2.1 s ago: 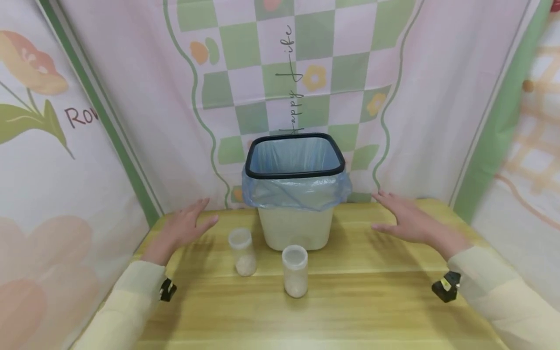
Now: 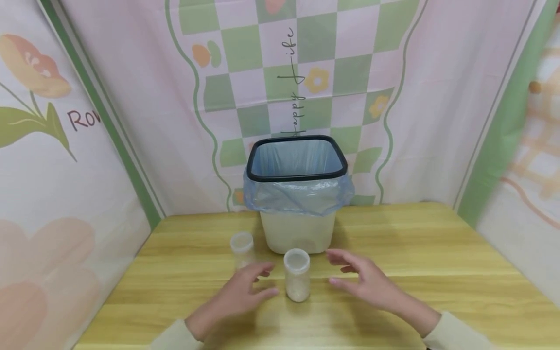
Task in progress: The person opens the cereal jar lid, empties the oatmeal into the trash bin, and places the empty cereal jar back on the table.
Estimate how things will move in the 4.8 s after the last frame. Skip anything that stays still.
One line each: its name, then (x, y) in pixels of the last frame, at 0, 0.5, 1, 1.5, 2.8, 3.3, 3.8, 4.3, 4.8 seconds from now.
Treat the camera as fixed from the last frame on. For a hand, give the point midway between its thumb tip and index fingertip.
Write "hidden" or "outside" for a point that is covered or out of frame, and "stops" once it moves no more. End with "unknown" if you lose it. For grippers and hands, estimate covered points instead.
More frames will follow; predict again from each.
clear plastic oatmeal jar: (297, 281) (297, 281) (298, 280) (297, 282) (296, 283) (297, 284) (296, 287) (293, 294) (292, 286)
round translucent jar lid: (297, 260) (297, 260) (297, 260) (297, 260) (308, 260) (311, 263) (308, 265) (304, 272) (301, 264)
left hand: (288, 276) (304, 276) (310, 277) (313, 276) (315, 277) (314, 281) (314, 285) (312, 291) (309, 283)
right hand: (338, 265) (323, 267) (315, 263) (312, 263) (317, 261) (318, 263) (316, 267) (314, 273) (318, 265)

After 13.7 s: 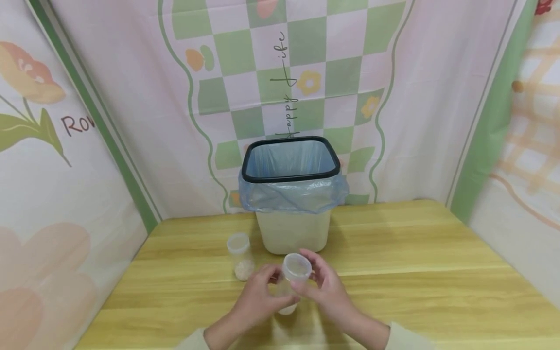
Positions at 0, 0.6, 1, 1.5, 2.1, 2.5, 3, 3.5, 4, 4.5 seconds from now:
round translucent jar lid: (297, 266) (297, 267) (299, 263) (306, 254) (320, 249) (334, 250) (341, 252) (345, 254) (348, 262) (344, 263)
right hand: (307, 266) (305, 266) (306, 264) (316, 253) (330, 248) (343, 249) (350, 251) (356, 254) (363, 264) (368, 270)

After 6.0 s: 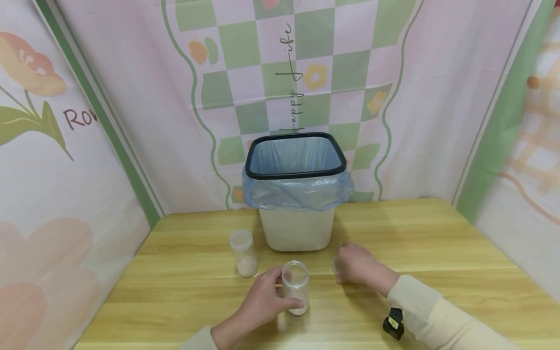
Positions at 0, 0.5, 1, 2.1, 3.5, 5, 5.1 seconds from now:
clear plastic oatmeal jar: (297, 288) (296, 288) (297, 287) (298, 288) (311, 286) stops
left hand: (310, 291) (309, 289) (310, 281) (310, 279) stops
right hand: (352, 273) (351, 273) (344, 274) (339, 284) (325, 282) (320, 286) (321, 287)

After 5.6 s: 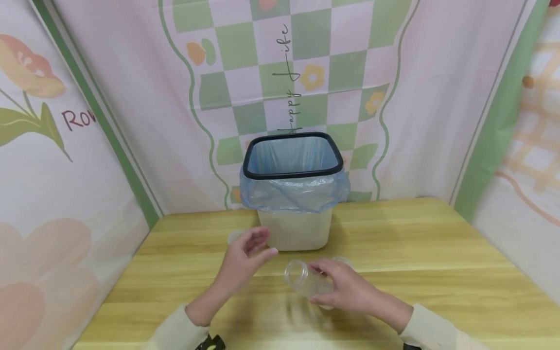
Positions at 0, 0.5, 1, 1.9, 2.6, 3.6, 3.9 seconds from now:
clear plastic oatmeal jar: (312, 284) (314, 283) (315, 282) (321, 269) (342, 217) (342, 132) (335, 129)
left hand: (284, 240) (256, 187) (262, 168) (272, 164) stops
right hand: (320, 284) (321, 284) (323, 283) (328, 271) (350, 220) (353, 134) (348, 130)

